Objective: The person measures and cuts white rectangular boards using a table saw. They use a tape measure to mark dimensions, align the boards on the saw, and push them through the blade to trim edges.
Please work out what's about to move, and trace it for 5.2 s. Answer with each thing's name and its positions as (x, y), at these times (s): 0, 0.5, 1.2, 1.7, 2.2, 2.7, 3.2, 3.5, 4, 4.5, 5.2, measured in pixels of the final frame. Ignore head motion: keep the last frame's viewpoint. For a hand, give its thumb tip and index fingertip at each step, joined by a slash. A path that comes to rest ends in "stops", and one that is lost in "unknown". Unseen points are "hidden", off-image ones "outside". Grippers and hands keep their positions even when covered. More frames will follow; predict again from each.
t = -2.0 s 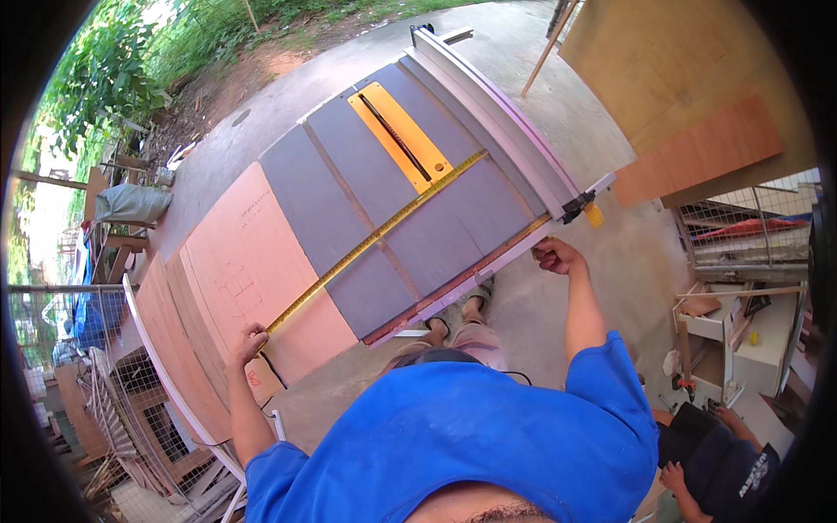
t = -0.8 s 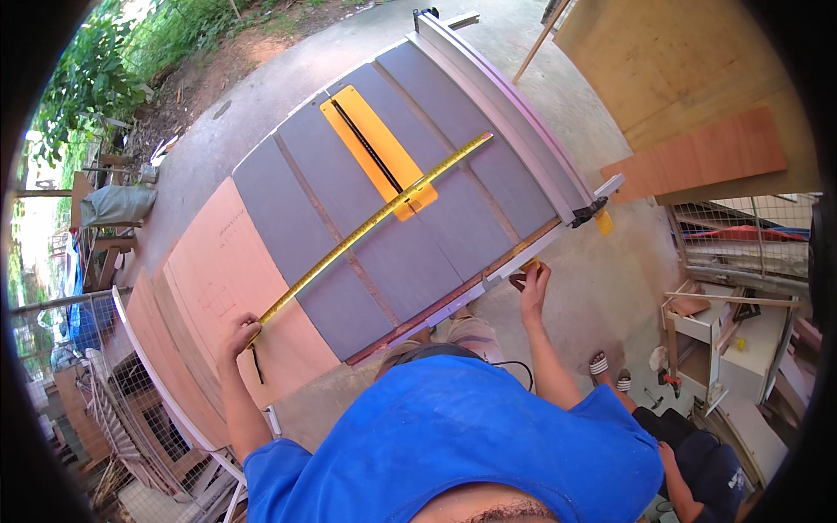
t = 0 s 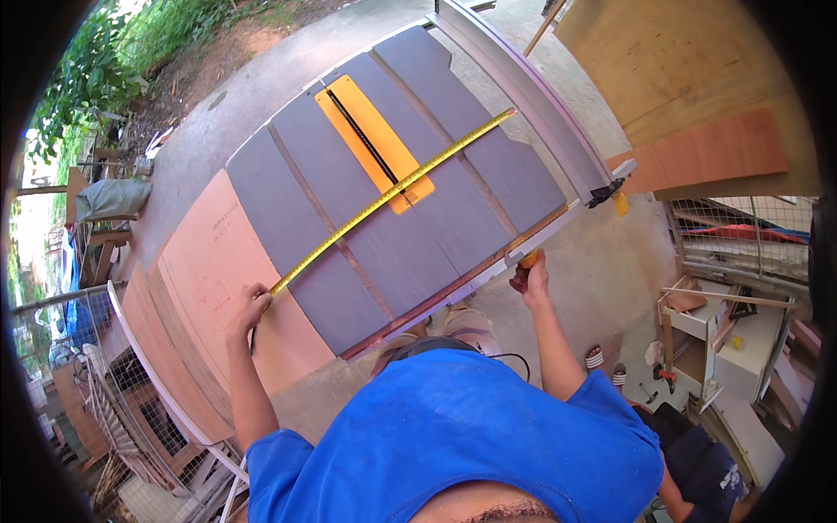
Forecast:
yellow and black tape measure: (263, 299) (270, 293) (273, 281) (270, 272) (273, 269) (274, 268) (282, 262) stops
aluminium table saw rip fence: (539, 92) (542, 94) (546, 88) (546, 84) (546, 79) (542, 77) (557, 78) stops
left hand: (270, 298)/(269, 296) (273, 293)/(272, 290) (276, 281)/(276, 281) (276, 271)/(274, 271) (277, 270)/(278, 267) (279, 267)/(279, 264) (284, 259)/(285, 258) stops

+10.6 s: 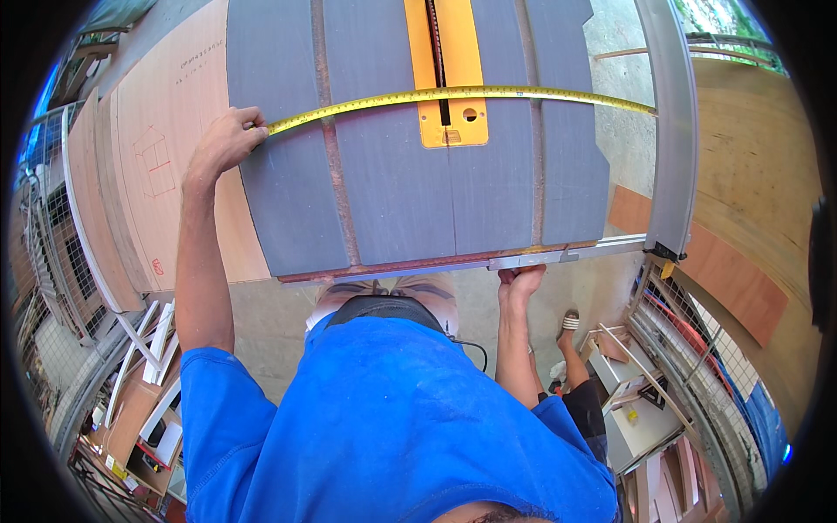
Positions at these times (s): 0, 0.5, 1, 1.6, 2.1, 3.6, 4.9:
yellow and black tape measure: (255, 132) (256, 129) (256, 130) (253, 130) (255, 124) (253, 135) (263, 113)
left hand: (260, 132)/(257, 129) (260, 128)/(257, 127) (260, 129)/(256, 128) (258, 130)/(256, 127) (260, 128)/(254, 128) (259, 131)/(253, 132) (270, 106)/(274, 100)
right hand: (541, 256)/(526, 261) (540, 251)/(526, 257) (541, 251)/(526, 258) (563, 241)/(548, 234) (577, 212)/(564, 207) (570, 210)/(560, 211) (459, 325)/(452, 324)

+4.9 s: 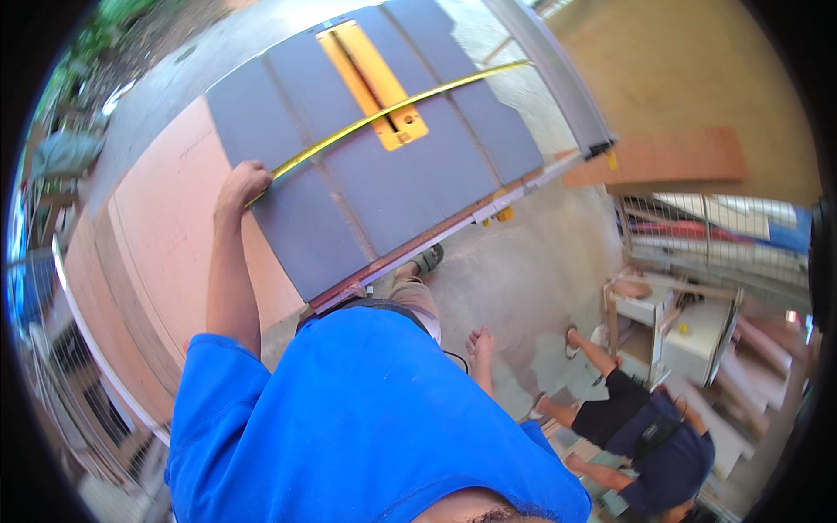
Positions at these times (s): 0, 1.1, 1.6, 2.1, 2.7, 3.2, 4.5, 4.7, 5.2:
yellow and black tape measure: (259, 187) (447, 394) (459, 473) (434, 504) (427, 508) (424, 511) stops
left hand: (264, 178)/(264, 177) (453, 403)/(448, 397) (459, 476)/(457, 475) (437, 504)/(436, 505) (429, 509)/(428, 508) stops
right hand: (485, 325)/(479, 329) (355, 475)/(351, 470) (343, 475)/(341, 468) outside/(365, 521) outside outside/(362, 520) (381, 522)/(378, 518) stops

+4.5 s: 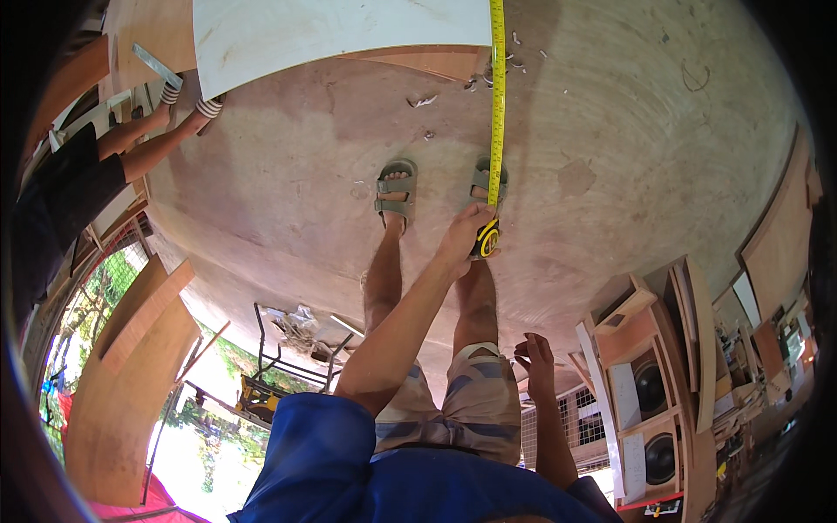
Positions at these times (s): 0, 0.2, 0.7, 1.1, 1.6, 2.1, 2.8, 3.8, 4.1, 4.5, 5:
yellow and black tape measure: (487, 238) (487, 240) (496, 226) (436, 269) (385, 379) (368, 415) (371, 452) hidden hidden hidden hidden
left hand: (492, 208)/(495, 216) (493, 209)/(496, 215) (497, 205)/(500, 201) (426, 251)/(427, 237) (347, 401)/(358, 395) (376, 426)/(389, 419) (366, 449)/(374, 454) (305, 396)/(304, 397) (306, 398)/(304, 399) (310, 402)/(309, 402) (301, 391)/(301, 387)
right hand: (533, 339)/(526, 337) (529, 341)/(524, 339) (544, 331)/(541, 329) (574, 306)/(571, 308) (449, 311)/(459, 311) (260, 303)/(266, 288) (279, 361)/(284, 354) (323, 403)/(330, 398) (312, 405)/(319, 403) (305, 390)/(313, 388) (221, 359)/(226, 348)

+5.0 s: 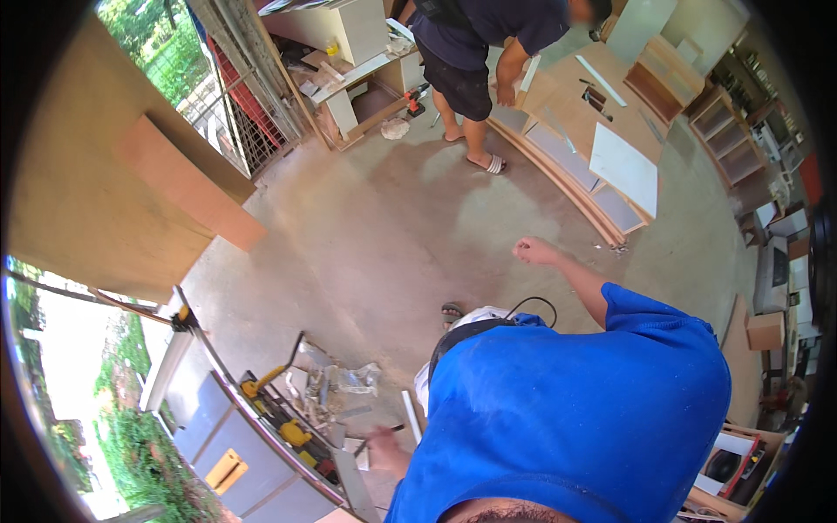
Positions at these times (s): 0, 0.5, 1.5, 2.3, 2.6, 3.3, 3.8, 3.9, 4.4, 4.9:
stack of white rectangular boards: (528, 75) (528, 75) (528, 75) (528, 75) (528, 75) (517, 111) (508, 115) (506, 122) (397, 203) (353, 376)
left hand: (377, 429)/(372, 427) (374, 392)/(379, 391) (359, 323)/(362, 325) (390, 247)/(388, 255) (379, 196)/(378, 203) (393, 248)/(391, 253) (398, 269)/(394, 272) (391, 273)/(388, 276) (345, 315)/(351, 301) (427, 465)/(420, 456)
right hand: (513, 252)/(516, 252) (524, 237)/(528, 244) (516, 167)/(518, 173) (524, 145)/(525, 155) (546, 131)/(542, 141) (528, 64)/(524, 83) (528, 86)/(534, 95) (532, 96)/(540, 101) (462, 219)/(453, 203) (381, 402)/(365, 394)

